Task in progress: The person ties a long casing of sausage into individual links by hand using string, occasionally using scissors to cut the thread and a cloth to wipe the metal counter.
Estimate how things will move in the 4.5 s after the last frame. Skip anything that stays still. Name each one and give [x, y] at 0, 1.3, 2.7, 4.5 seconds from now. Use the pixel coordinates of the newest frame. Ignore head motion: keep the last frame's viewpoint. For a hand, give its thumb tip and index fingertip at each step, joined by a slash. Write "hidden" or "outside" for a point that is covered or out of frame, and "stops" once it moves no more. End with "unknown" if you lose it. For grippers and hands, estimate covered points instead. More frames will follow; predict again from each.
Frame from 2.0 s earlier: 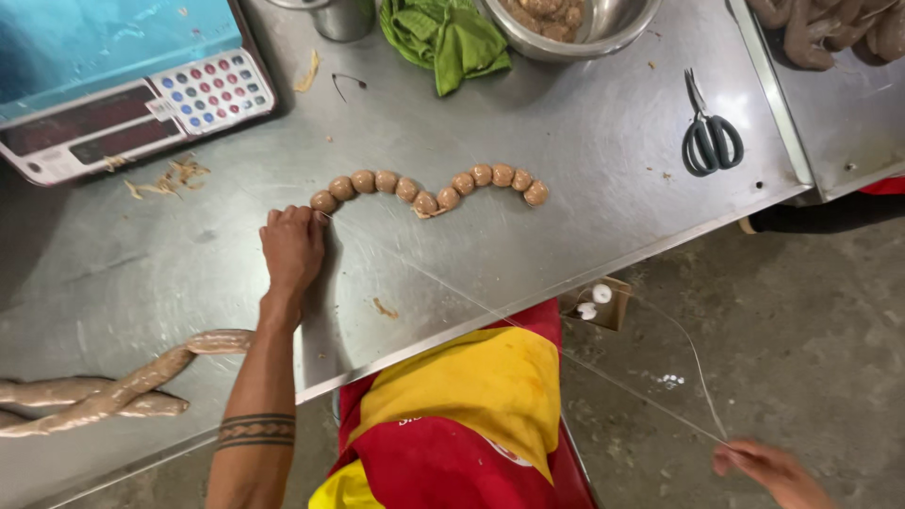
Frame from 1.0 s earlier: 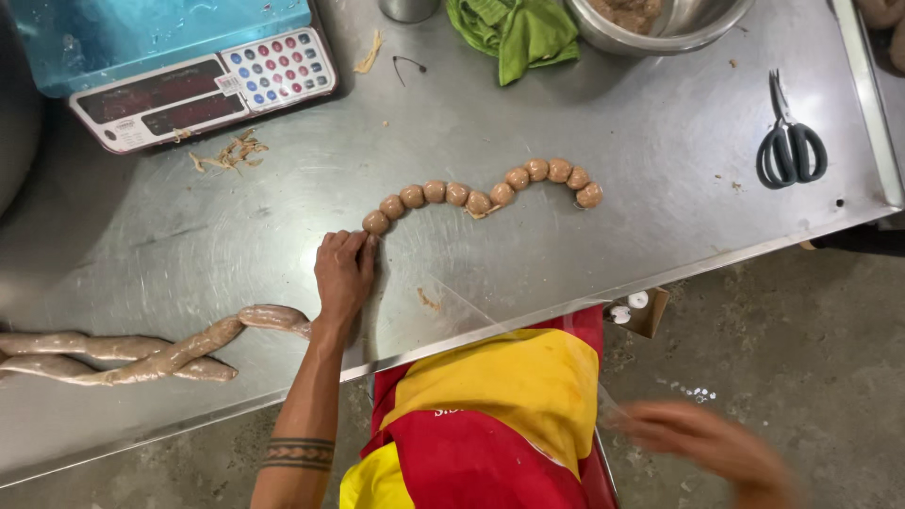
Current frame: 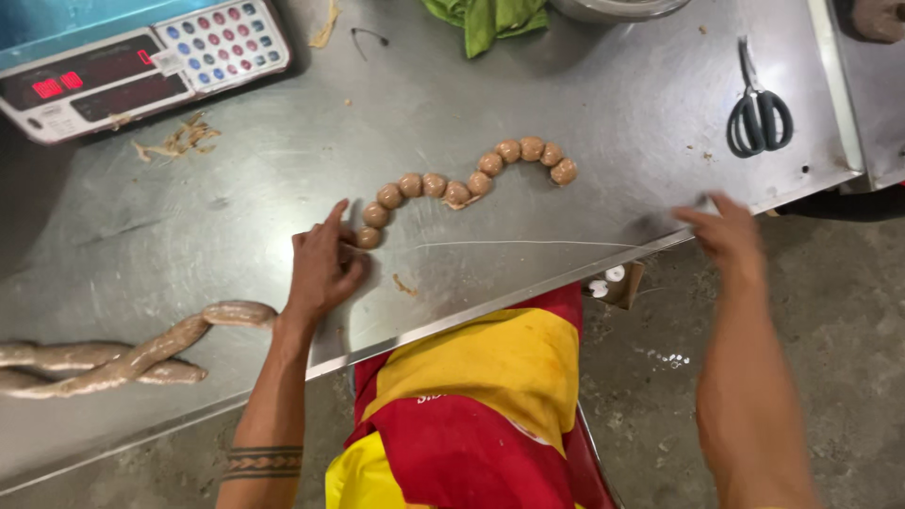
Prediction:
long stuffed sausage casing: [149, 355] [187, 340] [121, 366] [65, 378]
black-handled scissors: [756, 107] [756, 107] [367, 310] hidden
white string: [537, 243] [609, 350] [378, 303] [378, 303]
left hand: [357, 256]/[341, 200] [371, 228]/[362, 220] [334, 282]/[327, 273] outside
right hand: [677, 218]/[692, 206] [716, 368]/[716, 371] [402, 302]/[400, 329] [505, 61]/[538, 22]

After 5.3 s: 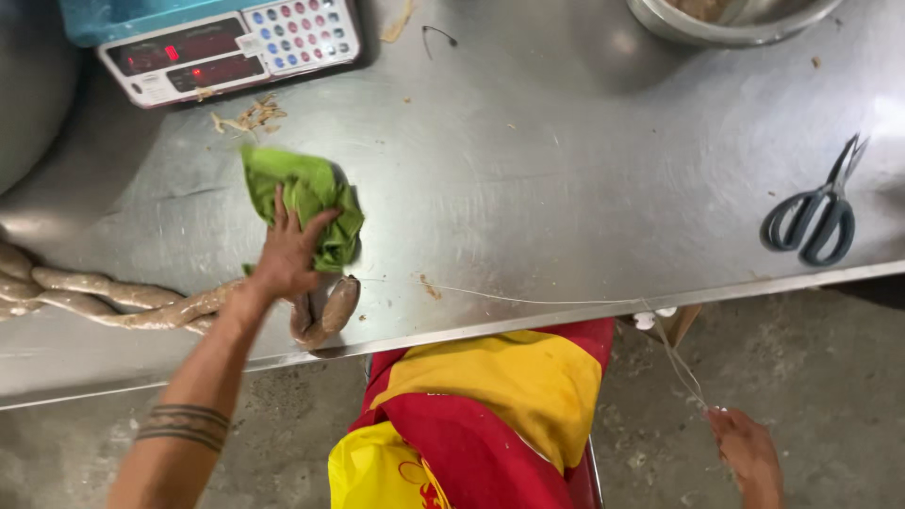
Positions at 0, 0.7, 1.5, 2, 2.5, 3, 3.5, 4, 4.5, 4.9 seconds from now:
long stuffed sausage casing: [163, 314] [163, 314] [163, 314] [141, 308] [246, 304] [394, 218] [350, 258] [344, 260] [327, 232] [348, 208]
green cloth: [304, 205] [437, 262] [498, 160] [571, 36] stops
white string: [566, 301] [627, 350] [562, 339] [523, 333] [523, 333] [523, 333] [523, 333] [523, 333] [523, 333] [705, 290]
left hand: [344, 259]/[335, 200] [459, 338]/[455, 275] unknown
right hand: [706, 406]/[702, 412] [646, 296]/[649, 295] [638, 287]/[635, 288] [408, 317]/[402, 280] [487, 305]/[491, 281] [754, 242]/[749, 225] [758, 269]/[768, 253] [664, 156]/[677, 143] [657, 223]/[665, 192] [739, 304]/[735, 297]

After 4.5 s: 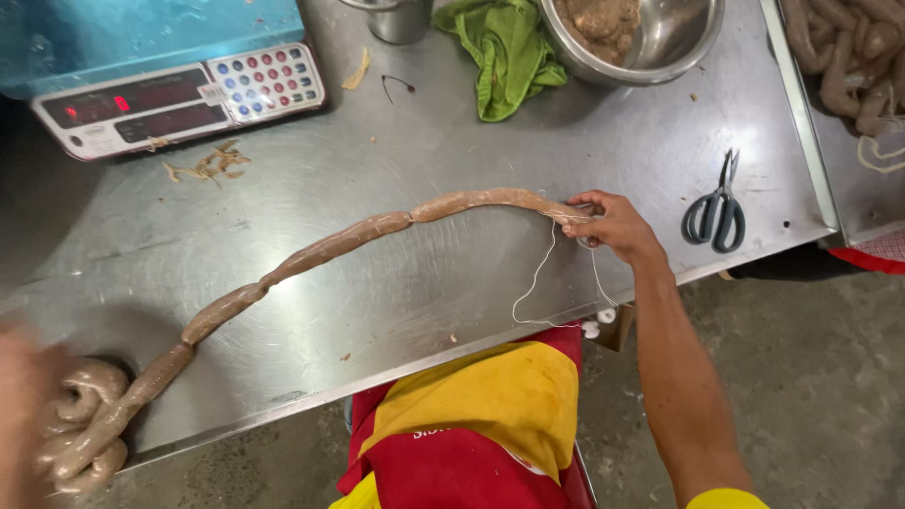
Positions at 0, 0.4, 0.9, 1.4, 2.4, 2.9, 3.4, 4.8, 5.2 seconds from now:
long stuffed sausage casing: [269, 280] [289, 252] [336, 246] [418, 254] [312, 274] [300, 267] [286, 279] [277, 286] [286, 276]
white string: [534, 280] [605, 265] [614, 263] [490, 267] [510, 314] [493, 304] [542, 300] [540, 311] [575, 297]
left hand: [162, 313]/[142, 315] [546, 231]/[563, 206] [574, 225]/[589, 195] [532, 163]/[535, 125] [527, 258]/[551, 245] [483, 262]/[468, 253] [466, 278]/[465, 283] [476, 297]/[474, 293] [286, 288]/[273, 297]
right hand: [569, 231]/[570, 206] [644, 288]/[640, 284] [744, 369]/[750, 353] [535, 329]/[519, 326] [522, 377]/[501, 358] [517, 343]/[502, 336] [606, 339]/[595, 340] [593, 308]/[588, 308] [501, 285]/[530, 256]

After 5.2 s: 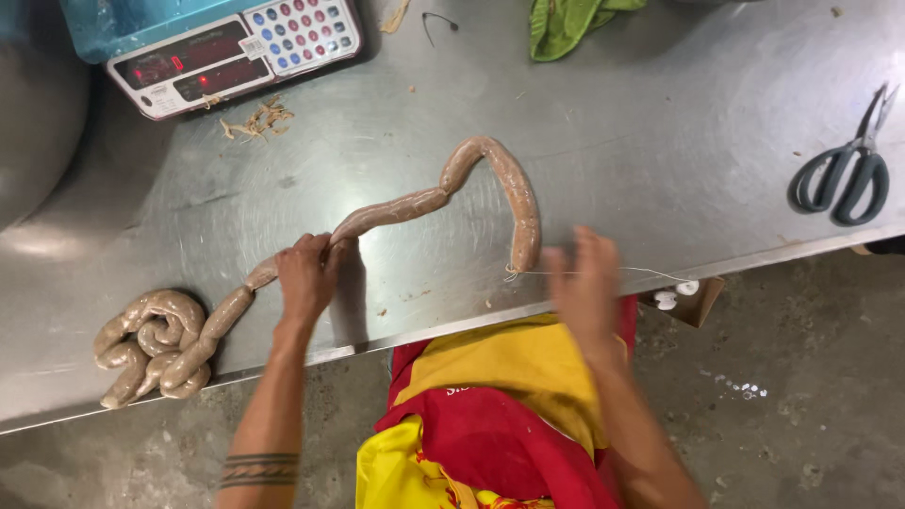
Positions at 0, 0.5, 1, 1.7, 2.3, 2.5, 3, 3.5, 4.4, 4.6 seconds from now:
long stuffed sausage casing: [346, 229] [324, 284] [361, 248] [333, 252] [331, 227] [339, 239] [364, 258] [397, 245] [394, 266] [391, 260]
white string: [643, 271] [643, 271] hidden hidden hidden [655, 204] [647, 228] [647, 228] [685, 270] [740, 290]
left hand: [342, 241]/[332, 249] [222, 285]/[221, 284] [372, 274]/[349, 248] [341, 259]/[329, 257] [335, 236]/[332, 233] [356, 255]/[332, 235] [373, 266]/[360, 248] [424, 267]/[395, 230] [603, 169]/[612, 133] [609, 174]/[615, 132]
right hand: [553, 254]/[591, 225] [601, 228]/[597, 218] [583, 222]/[589, 201] [614, 219]/[625, 226] [649, 216]/[646, 237] [681, 209]/[678, 214] [374, 229]/[373, 186] [769, 168]/[812, 153] [798, 375]/[797, 353] outside

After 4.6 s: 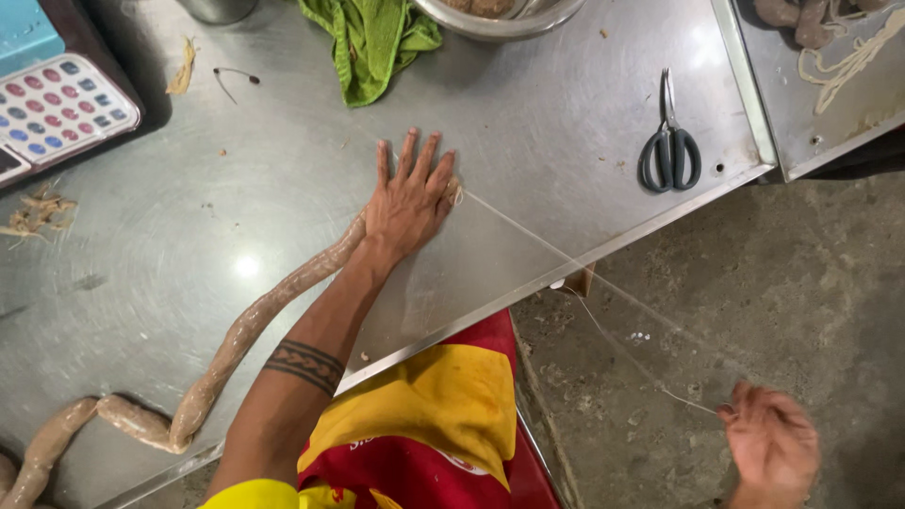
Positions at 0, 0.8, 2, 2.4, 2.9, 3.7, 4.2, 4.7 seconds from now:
long stuffed sausage casing: [233, 346] [224, 371] [229, 367] [257, 313] [163, 433] [196, 406] [161, 443] [202, 410]
white string: [594, 276] [495, 276] [542, 236] [505, 289] [561, 262] [452, 287] [508, 298] [500, 252]
left hand: [450, 198]/[446, 155] [422, 195]/[419, 172] [423, 207]/[435, 193] [410, 187]/[430, 179] [385, 198]/[413, 181] [368, 198]/[359, 182] [368, 223]/[375, 217] [350, 221]/[327, 176]
right hand: [760, 408]/[759, 402] [567, 370]/[562, 340] [630, 332]/[652, 292] [635, 440]/[626, 438] [726, 392]/[762, 385] [525, 371]/[517, 331] [656, 400]/[659, 400] [383, 235]/[378, 195]

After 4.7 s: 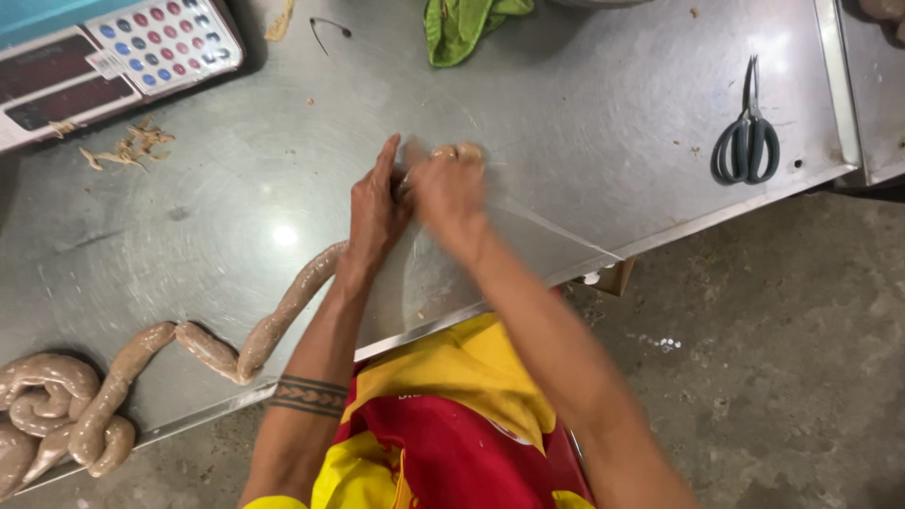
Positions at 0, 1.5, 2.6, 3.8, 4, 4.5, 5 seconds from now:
long stuffed sausage casing: [262, 339] [255, 358] [299, 302] [278, 318] [271, 318] stops
white string: [552, 229] [528, 278] [462, 285] [578, 203] [571, 223] [518, 309] [531, 209]
left hand: [412, 181]/[398, 133] [385, 210]/[387, 189] [323, 316]/[289, 294] [441, 189]/[454, 132] [441, 166]/[430, 117] [441, 184]/[462, 172] [426, 204]/[415, 146]
right hand: [438, 201]/[439, 161] [401, 265]/[403, 212] [488, 301]/[514, 260] [706, 206]/[713, 190] [460, 172]/[451, 133] [634, 473]/[613, 455] [593, 196]/[622, 181]

